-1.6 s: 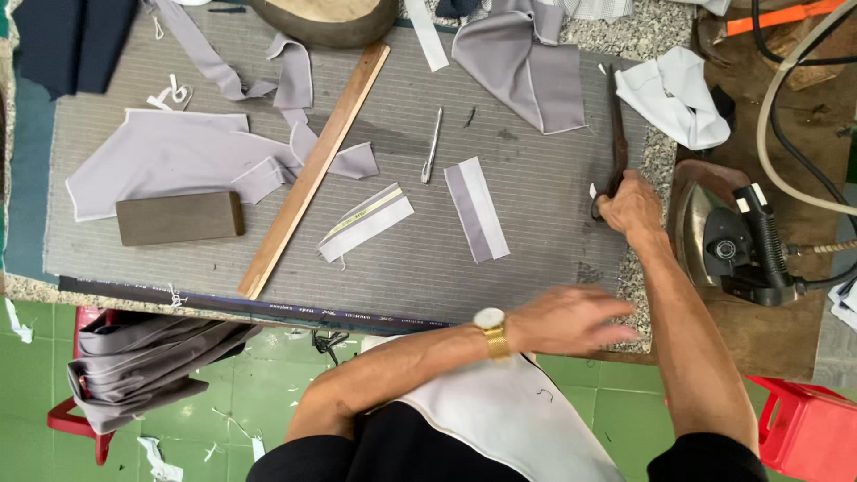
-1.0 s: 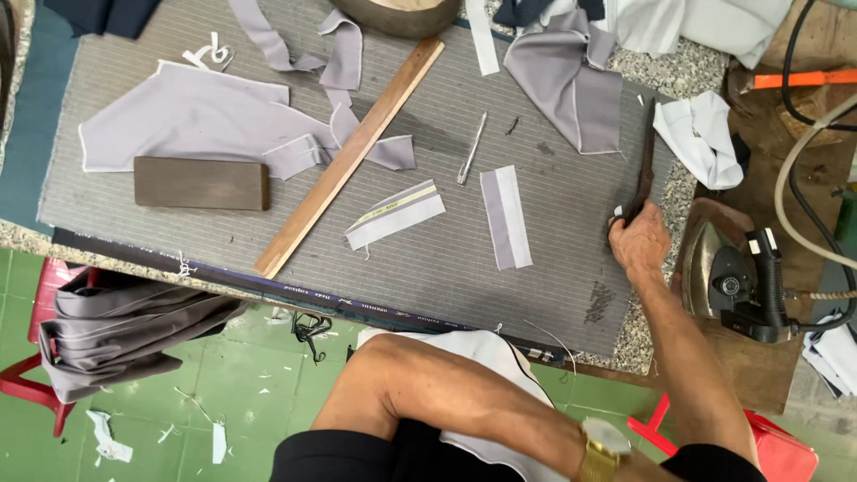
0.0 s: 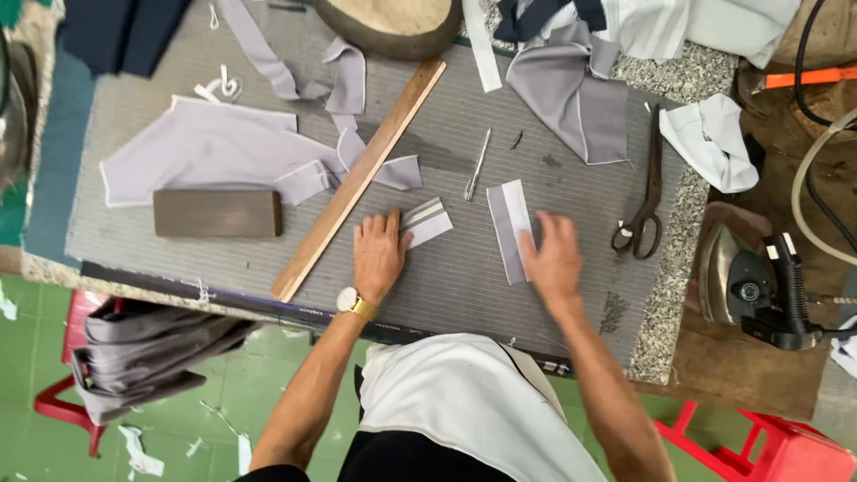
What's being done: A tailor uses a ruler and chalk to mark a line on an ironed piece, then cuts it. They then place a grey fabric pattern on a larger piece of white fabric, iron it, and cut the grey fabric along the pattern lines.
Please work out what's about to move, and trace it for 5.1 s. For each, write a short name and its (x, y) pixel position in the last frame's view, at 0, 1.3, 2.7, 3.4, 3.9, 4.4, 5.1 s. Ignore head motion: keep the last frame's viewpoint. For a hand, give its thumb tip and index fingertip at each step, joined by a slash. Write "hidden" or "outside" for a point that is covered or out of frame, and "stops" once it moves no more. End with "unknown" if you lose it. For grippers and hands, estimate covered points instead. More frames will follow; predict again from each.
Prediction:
steam iron with black handle: (757, 288) (757, 288) (757, 288) (757, 288) (757, 288) (757, 288) (758, 320)
long wooden ruler: (359, 179) (365, 175) (395, 173) (409, 164) stops
grey and white fabric strip: (512, 232) (436, 243) stops
grey fabric strip with slanted end: (392, 171) (392, 171) (499, 179) (524, 219) stops
white interfacing strip: (481, 43) (481, 43) (481, 43) (476, 47) (547, 215) (485, 187) (401, 237)
left hand: (412, 237)/(398, 210) (400, 172)/(400, 152) (433, 118)/(434, 121) (478, 83)/(469, 88) (503, 204)/(502, 205) (444, 202)/(449, 192) (392, 268)/(394, 257)
right hand: (526, 236)/(539, 215) (454, 238)/(454, 220) (526, 215)/(513, 198) (646, 265)/(648, 252) (595, 243)/(612, 223) (730, 265)/(792, 250) (752, 288)/(765, 298)

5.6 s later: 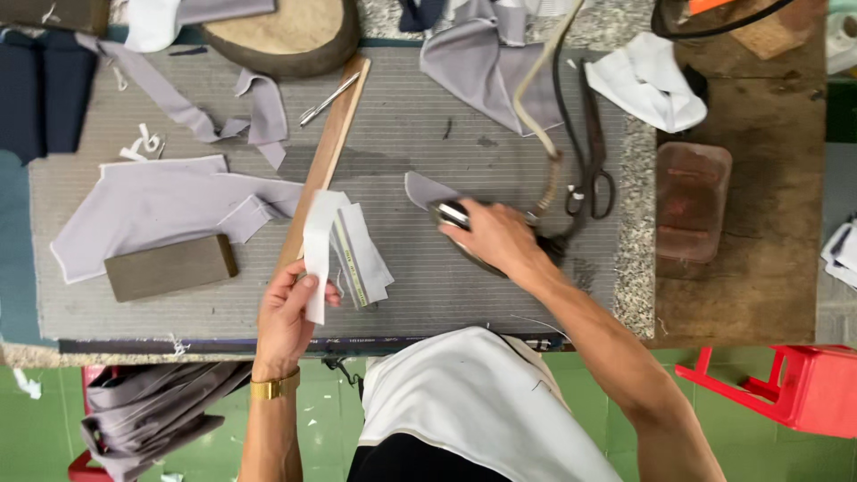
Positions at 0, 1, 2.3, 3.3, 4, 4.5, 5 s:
steam iron with black handle: (489, 238) (584, 293) stops
grey fabric strip with slanted end: (428, 193) (455, 206) (448, 203) stops
white interfacing strip: (319, 254) (455, 196) (451, 206) stops
left hand: (312, 277)/(314, 265) (426, 219)/(441, 198) (460, 222)/(461, 212) (485, 250)/(477, 214) (481, 248)/(472, 212) (444, 233)/(433, 198) (442, 233)/(433, 197)
right hand: (445, 230)/(461, 207) (565, 287)/(575, 278) (558, 280)/(573, 272) stops

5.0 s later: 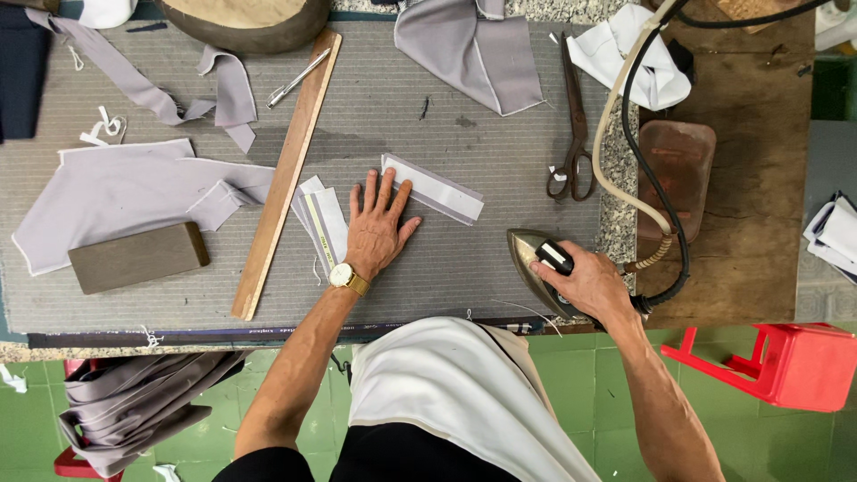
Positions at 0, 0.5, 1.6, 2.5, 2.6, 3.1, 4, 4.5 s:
steam iron with black handle: (561, 270) (493, 229) (416, 177) (419, 184) (394, 167) (458, 210) (451, 191) (534, 235)
dark rectangular pressing block: (138, 257) (138, 257) (138, 257) (143, 259) (142, 257) (138, 261) (284, 193) (405, 181)
left hand: (421, 219)/(410, 181) (420, 220)/(409, 182) (331, 225)/(313, 209) (163, 302)/(128, 253) (154, 299)/(123, 247) (132, 292)/(112, 236) (267, 230)/(262, 164) (371, 205)/(402, 153)
right hand: (533, 267)/(550, 256) (456, 222)/(478, 202) (362, 169)/(386, 170) (361, 175)/(390, 183) (328, 162)/(364, 161) (419, 208)/(448, 212) (398, 190)/(414, 195) (492, 227)/(503, 238)

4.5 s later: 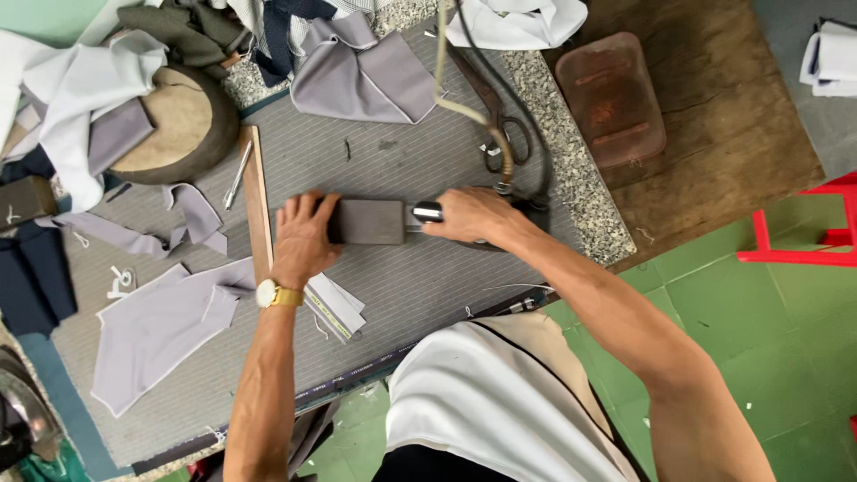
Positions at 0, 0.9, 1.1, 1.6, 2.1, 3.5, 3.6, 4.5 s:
steam iron with black handle: (471, 220) (481, 229) (403, 222) (363, 212) (486, 225) (542, 236) stops
dark rectangular pressing block: (348, 221) (177, 291) (173, 326) (162, 332) (180, 312) (353, 141) stops
grey fabric strip with slanted end: (411, 220) (411, 220) (411, 220) (411, 220) (411, 220) (394, 220) (394, 220) (416, 202)
white interfacing strip: (375, 215) (375, 215) (375, 215) (375, 215) (375, 215) (396, 218) (397, 218) (444, 178)
left hand: (334, 252)/(337, 198) (200, 322)/(155, 314) (188, 343)/(144, 329) (267, 262)/(245, 257) (208, 334)/(154, 320) (369, 224)/(369, 209) (373, 227)/(369, 217) (409, 229)/(405, 232)
right hand: (425, 230)/(447, 234) (440, 240)/(465, 227) (343, 245)/(370, 227) (312, 231)/(338, 224) (439, 237)/(465, 241) (504, 240)/(528, 240) stops

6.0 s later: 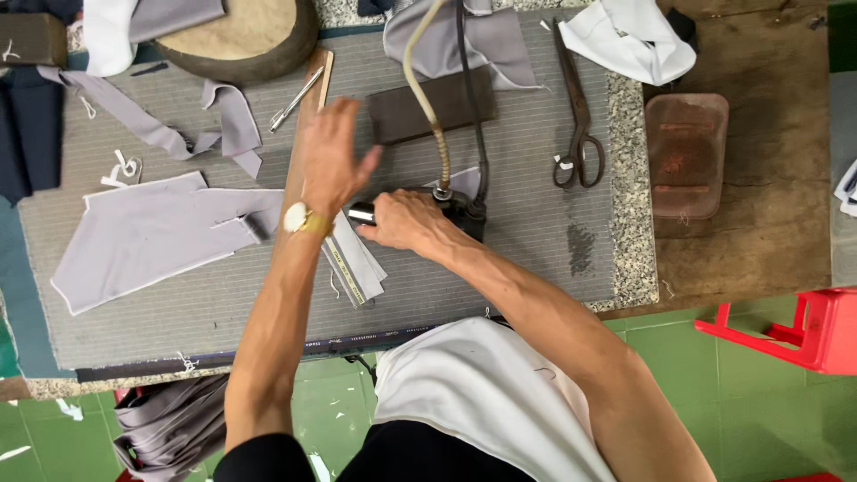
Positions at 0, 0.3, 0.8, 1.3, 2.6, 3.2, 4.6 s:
large dark tailor's scissors: (578, 115) (578, 115) (578, 115) (578, 115) (608, 159) (546, 294) (557, 122)
steam iron with black handle: (415, 221) (474, 228) (581, 274) (702, 227) (722, 164) stops
dark rectangular pressing block: (431, 106) (447, 102) (433, 205) (393, 118) stops
grey fabric strip with slanted end: (453, 185) (453, 185) (453, 185) (453, 185) (482, 223) (464, 216) (432, 248)
white interfacing strip: hidden hidden hidden hidden (472, 219) (459, 218) (442, 237)
left hand: (378, 146)/(358, 99) (435, 137)/(428, 97) (428, 235)/(434, 199) (417, 161)/(414, 151) (453, 260)/(439, 224) (457, 279)/(445, 245) (425, 246)/(423, 243)
right hand: (361, 226)/(384, 220) (423, 228)/(447, 224) (557, 263)/(573, 279) (680, 185)/(705, 221) (611, 198)/(621, 173) (566, 336)/(550, 318) (558, 167)/(571, 142)

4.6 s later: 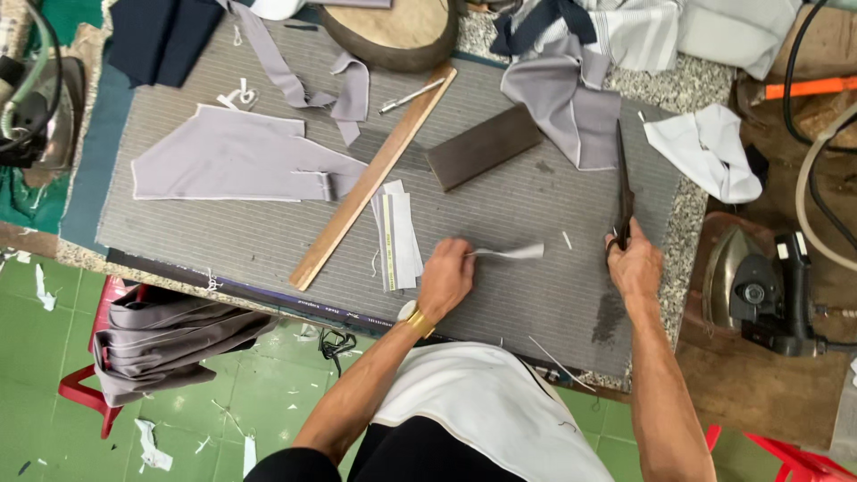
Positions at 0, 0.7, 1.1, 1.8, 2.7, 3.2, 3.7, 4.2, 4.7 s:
fabric strip with yellow stripe: (394, 241) (389, 230) (418, 239) (455, 259) (481, 263) (474, 253) (510, 257) (623, 199) (695, 106)
grey and white fabric strip: (410, 234) (402, 231) (429, 238) (469, 260) (494, 267) (485, 255) (517, 270) (628, 204) (699, 106)
grey fabric strip with slanted end: (498, 252) (393, 229) (403, 241) (427, 219) (493, 219) (521, 240) (674, 297) (725, 209) (713, 102)
white interfacing strip: (498, 252) (415, 226) (440, 241) (474, 269) (500, 274) (505, 245) (534, 274) (636, 208) (703, 107)
small folded grey fabric piece: (328, 181) (328, 181) (328, 181) (338, 168) (351, 77) (470, 249) (517, 276) (632, 202) (702, 100)
curled grey fabric strip: (351, 87) (351, 87) (351, 87) (351, 87) (362, 94) (468, 241) (523, 273) (638, 198) (703, 97)
left hand: (471, 259)/(470, 255) (407, 239)/(385, 236) (423, 247)/(416, 239) (334, 184)/(331, 144) (359, 94)/(344, 76) (474, 236)/(474, 204) (515, 283)/(525, 262) (466, 280)/(468, 266) (422, 284)/(420, 270)
right hand: (610, 238)/(629, 220) (511, 260)/(512, 241) (439, 251)/(435, 239) (457, 252)/(451, 254) (483, 255)/(481, 259) (493, 250)/(492, 250) (505, 272)/(506, 263) (632, 201)/(644, 184) (701, 112)/(733, 118)

